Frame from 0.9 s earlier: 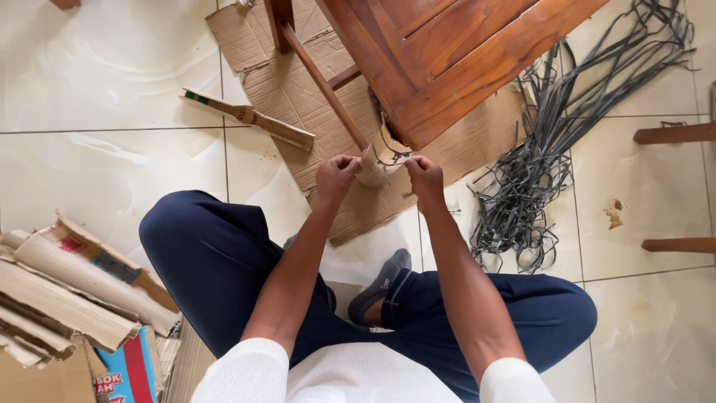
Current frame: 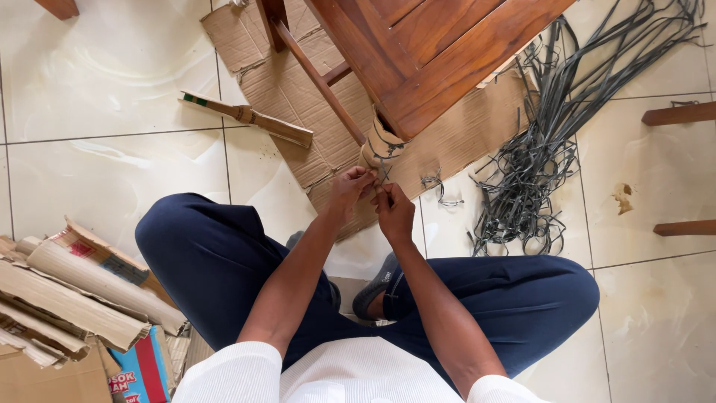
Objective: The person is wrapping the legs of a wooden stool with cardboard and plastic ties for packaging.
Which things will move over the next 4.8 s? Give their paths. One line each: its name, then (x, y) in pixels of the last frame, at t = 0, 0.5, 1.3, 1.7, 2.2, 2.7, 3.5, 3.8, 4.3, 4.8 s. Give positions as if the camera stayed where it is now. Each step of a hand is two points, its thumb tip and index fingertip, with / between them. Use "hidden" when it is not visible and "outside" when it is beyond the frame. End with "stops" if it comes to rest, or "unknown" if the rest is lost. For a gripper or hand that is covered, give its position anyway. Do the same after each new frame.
left hand: (374, 172)/(371, 175) (378, 176)/(377, 179) (373, 176)/(375, 176) (369, 180)/(366, 175) (370, 180)/(365, 179) (363, 164)/(369, 174) (368, 181)/(370, 172) (366, 177)/(365, 173) (357, 171)/(357, 169) (356, 173)/(358, 166)
right hand: (379, 188)/(378, 192) (372, 192)/(368, 189) (378, 185)/(382, 178) (383, 187)/(378, 168) (378, 186)/(376, 173) (379, 178)/(381, 174) (379, 179)/(378, 173) (376, 183)/(374, 174) (385, 178)/(390, 173) (388, 176)/(393, 176)

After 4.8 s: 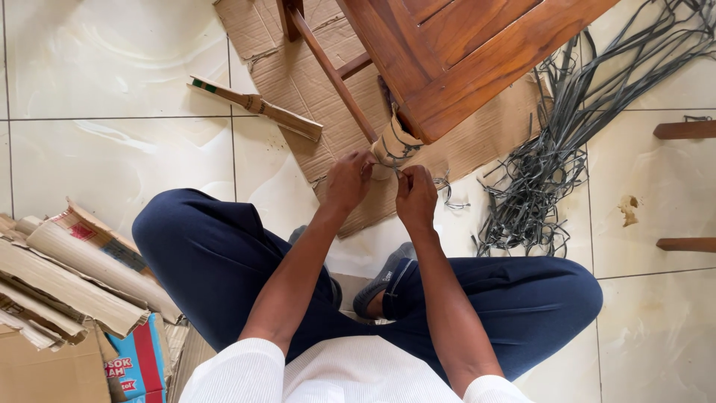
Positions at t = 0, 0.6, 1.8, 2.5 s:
right hand: (400, 174)/(406, 174) (395, 183)/(393, 175) (397, 175)/(395, 168) (386, 172)/(386, 159)

